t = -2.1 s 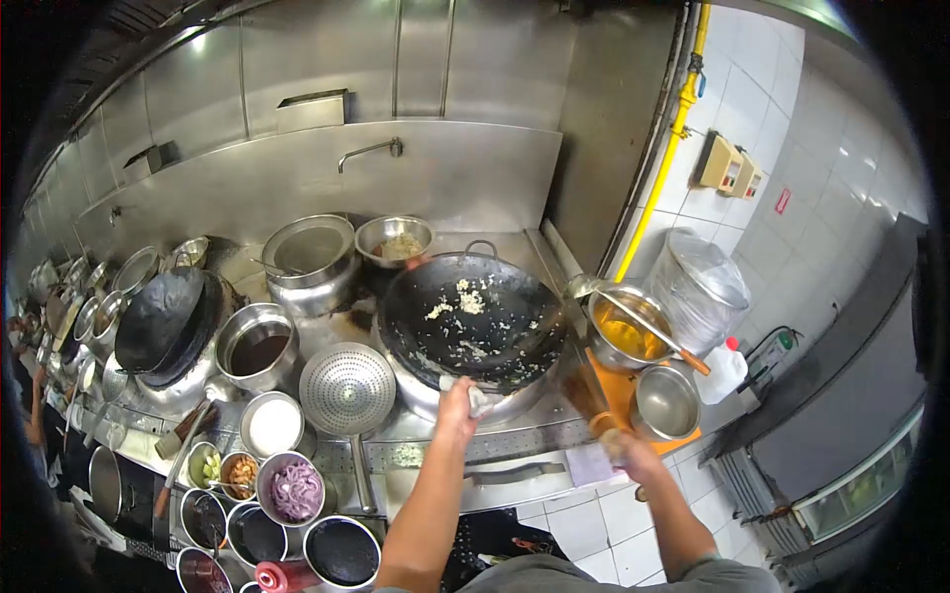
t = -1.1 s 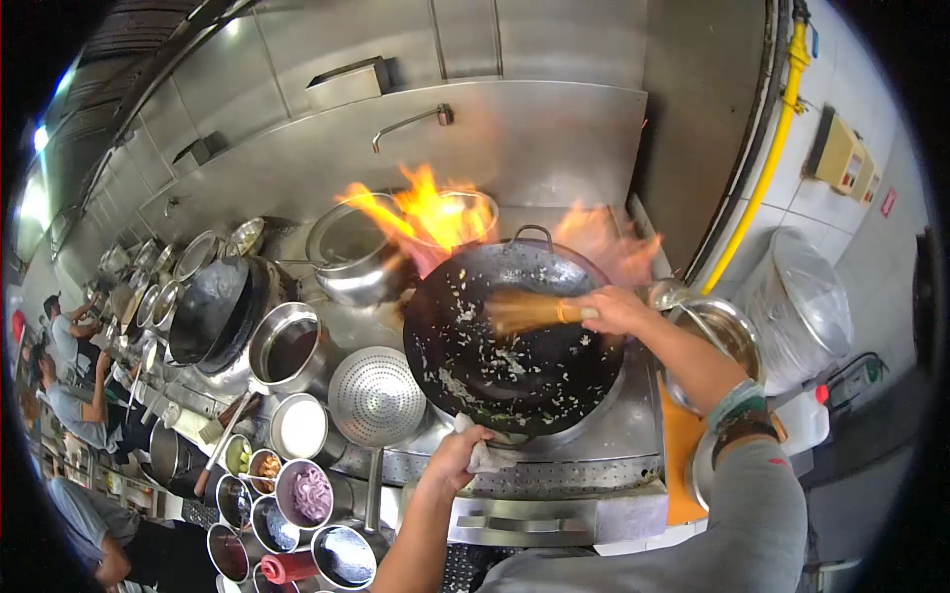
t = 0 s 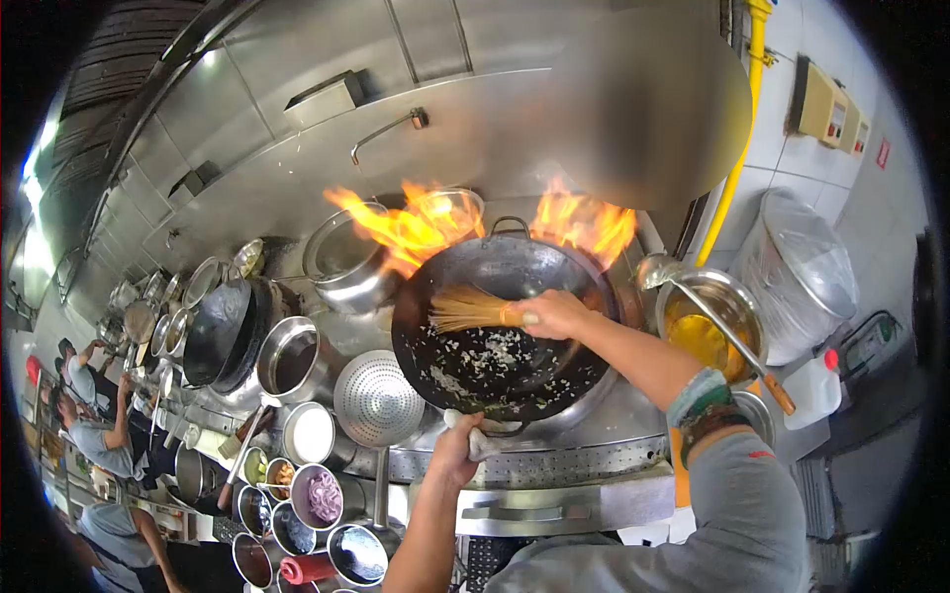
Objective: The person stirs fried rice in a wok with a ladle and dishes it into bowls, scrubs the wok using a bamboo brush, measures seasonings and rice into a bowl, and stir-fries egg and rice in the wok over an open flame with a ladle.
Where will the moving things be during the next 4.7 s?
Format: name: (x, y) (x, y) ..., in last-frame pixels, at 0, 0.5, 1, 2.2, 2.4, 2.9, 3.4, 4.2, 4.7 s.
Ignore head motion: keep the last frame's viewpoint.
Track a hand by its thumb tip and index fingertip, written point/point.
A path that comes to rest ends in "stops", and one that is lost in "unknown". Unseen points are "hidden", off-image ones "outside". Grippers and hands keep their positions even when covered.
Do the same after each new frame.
black wok: (503, 328) (509, 330) (596, 455) outside (529, 580) (591, 573) (620, 567) (613, 541) (399, 212)
bamboo wok brush: (482, 311) (512, 308) (610, 451) (445, 567) outside outside outside outside (510, 352)
white cloth: (472, 437) (476, 439) (494, 586) (454, 509) (481, 505) (566, 525) (590, 517) (567, 500) (388, 252)
left hand: (477, 414)/(490, 416) (483, 430)/(490, 425) outside/(503, 572) (435, 516)/(467, 525) (464, 516)/(496, 522) (562, 533)/(579, 538) (588, 526)/(602, 527) (565, 507)/(584, 495) (379, 234)/(395, 234)
right hand: (536, 328)/(515, 312) (568, 322)/(551, 297) (610, 559)/(640, 529) (384, 576)/(415, 586) outside outside outside outside (494, 393)/(515, 394)

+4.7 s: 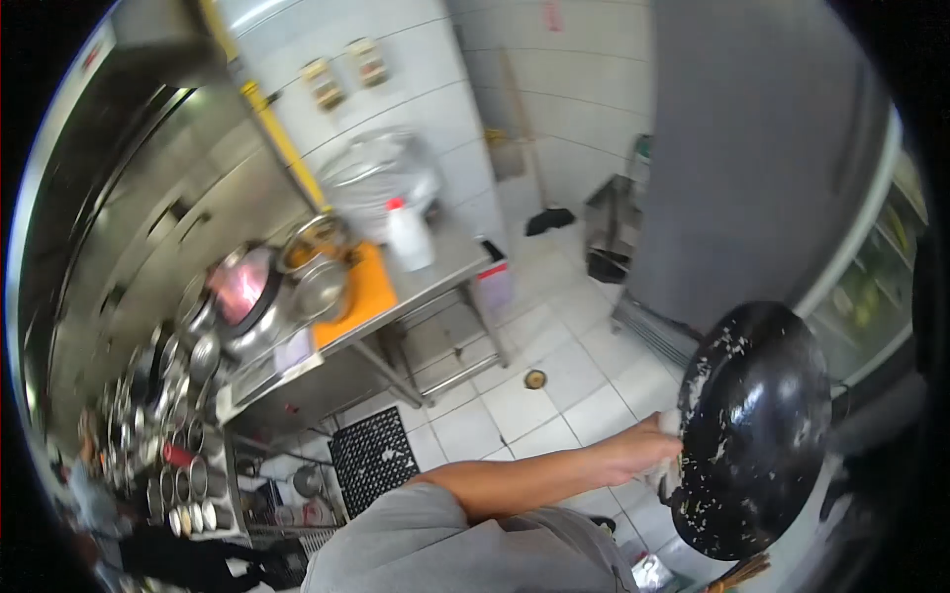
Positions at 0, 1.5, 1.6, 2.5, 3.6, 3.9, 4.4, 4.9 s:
black wok: (751, 430) (160, 322) (172, 308) (182, 296) stops
bamboo wok brush: (741, 572) (225, 358) stops
white cloth: (667, 452) (149, 390) (157, 374) (207, 434) (194, 428) stops
small metal spoon: hidden hidden hidden hidden (199, 557) (201, 548) (172, 552) (184, 549)
left hand: (685, 453)/(703, 435) (147, 381)/(152, 376) (157, 365)/(160, 360) (209, 411)/(208, 415) outside outside outside outside
right hand: (703, 591)/(718, 591) (214, 418)/(217, 388) (212, 433)/(217, 413) (222, 445)/(220, 431) (184, 535)/(183, 528) (198, 532)/(197, 523) (166, 537)/(165, 536) (176, 541)/(177, 539)

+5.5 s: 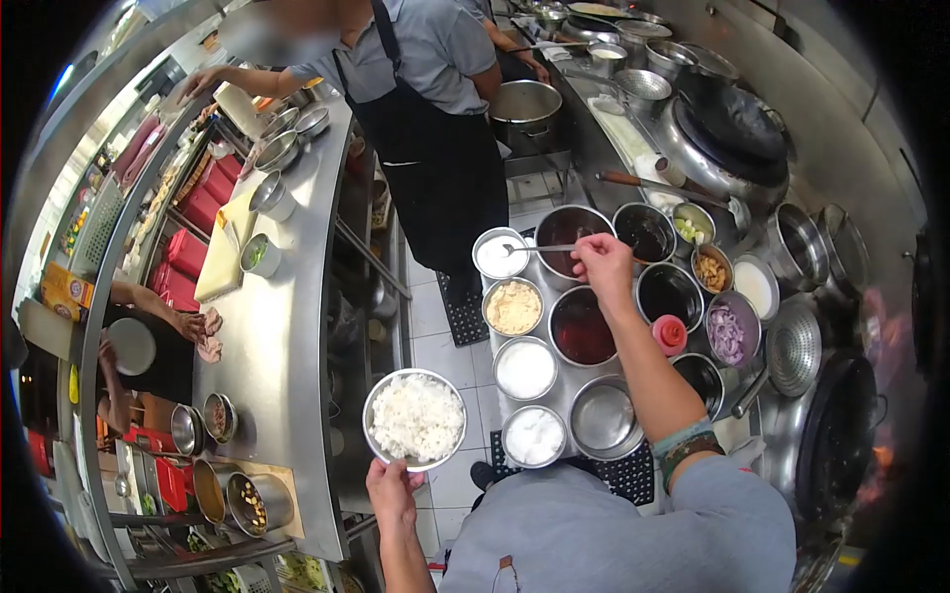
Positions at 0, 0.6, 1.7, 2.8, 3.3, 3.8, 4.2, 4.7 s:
long metal ladle with wooden handle: (812, 588) (812, 588) (812, 588) (812, 588) (819, 582) outside hidden (847, 544)
metal bowl of white rice: (414, 420) (445, 398) (440, 431) (700, 465) (796, 348) stops
small metal spoon: (537, 248) (531, 306) (548, 371) hidden hidden hidden hidden hidden
left hand: (401, 460)/(401, 456) (421, 434)/(422, 432) (416, 464)/(417, 463) (639, 468)/(644, 460) (778, 346)/(778, 343) (832, 467)/(842, 452) (823, 505)/(826, 498) (826, 509)/(827, 501)
right hand: (581, 245)/(579, 246) (561, 304)/(564, 302) (584, 373)/(585, 375) (784, 536)/(786, 529) unknown

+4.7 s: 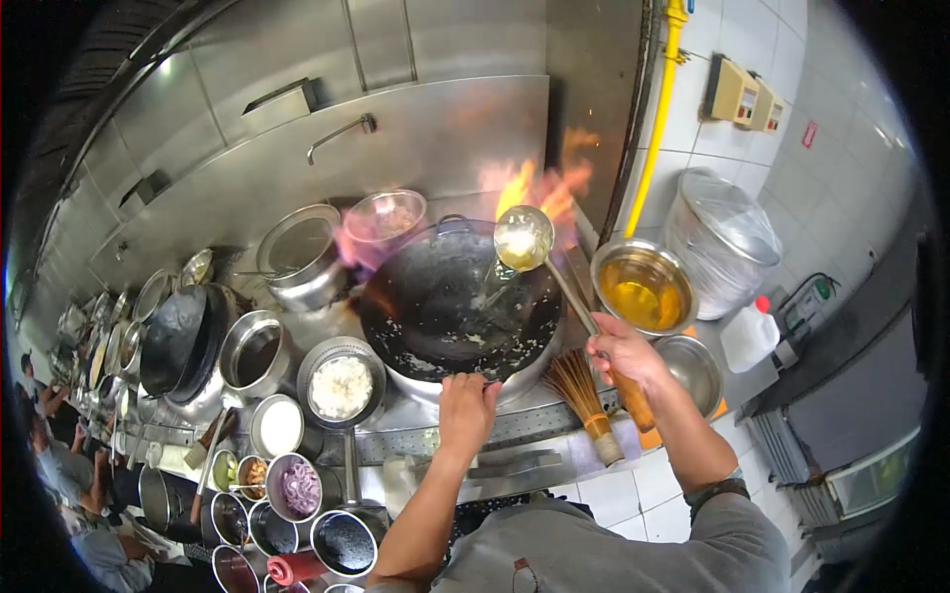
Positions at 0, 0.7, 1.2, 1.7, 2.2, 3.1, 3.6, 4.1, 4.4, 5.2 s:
long metal ladle with wooden handle: (576, 304) (651, 295) (686, 327) (597, 306) (544, 312) hidden hidden hidden hidden hidden
left hand: (496, 387)/(485, 387) (495, 387)/(485, 391) (482, 431)/(464, 402) (474, 490)/(456, 472) (442, 591)/(419, 587) unknown
right hand: (593, 342)/(592, 314) (670, 343)/(667, 317) (693, 379)/(695, 346) (632, 366)/(621, 328) (571, 327)/(569, 303) outside unknown

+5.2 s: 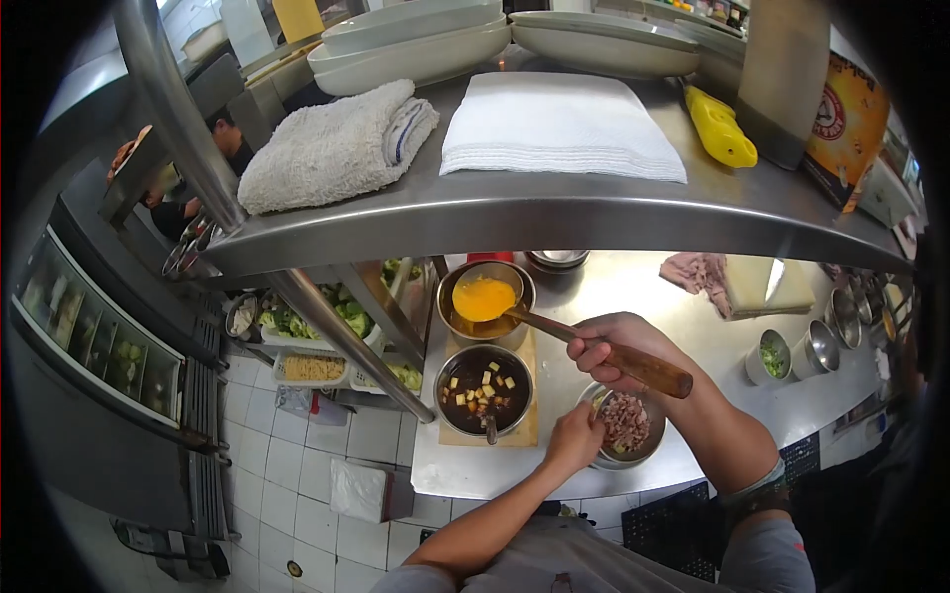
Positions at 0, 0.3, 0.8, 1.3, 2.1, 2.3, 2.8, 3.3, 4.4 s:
long metal ladle with wooden handle: (561, 331) (562, 334) (532, 407) outside hidden hidden hidden hidden hidden
small metal bowl for diced meat: (622, 421) (530, 393) (494, 322) (690, 545) hidden hidden hidden hidden hidden
left hand: (598, 420)/(590, 417) (502, 410)/(496, 416) (479, 343)/(476, 348) (657, 546)/(647, 545) unknown
right hand: (582, 337)/(582, 344) (589, 340)/(585, 346) (600, 468)/(566, 452) unknown

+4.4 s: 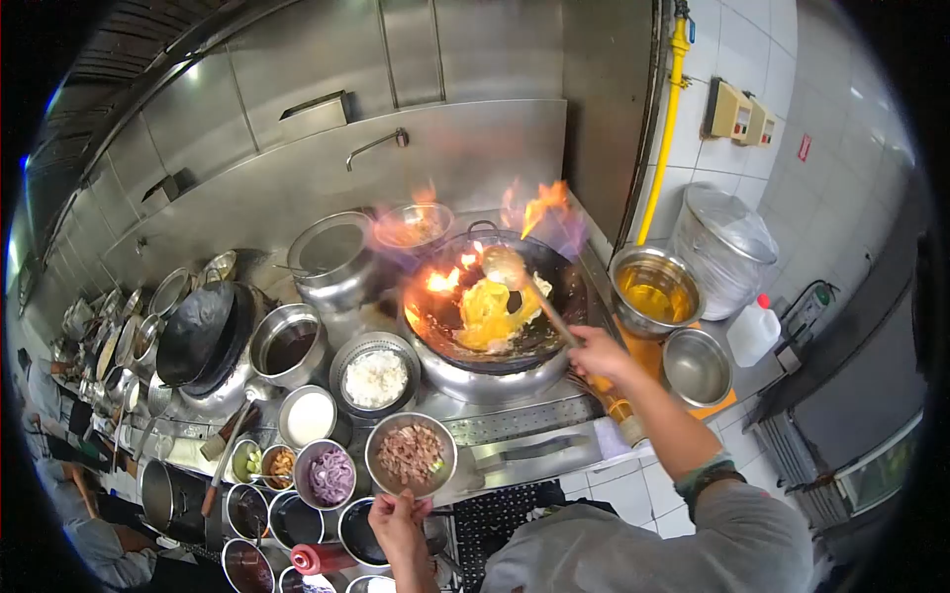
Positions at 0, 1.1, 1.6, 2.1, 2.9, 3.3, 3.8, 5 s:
long metal ladle with wooden handle: (552, 316) (594, 294) (544, 313) (556, 324) (564, 312) (578, 303) (552, 297) (595, 307)
small metal bowl for diced meat: (411, 455) (460, 273) outside hidden hidden hidden hidden hidden
left hand: (405, 491)/(403, 503) (456, 305)/(452, 305) outside unknown
right hand: (578, 356)/(575, 334) (650, 333)/(632, 309) (597, 323)/(584, 315) (596, 331)/(586, 325) (610, 339)/(593, 321) (623, 326)/(603, 309) (607, 340)/(593, 316) (671, 322)/(641, 308)

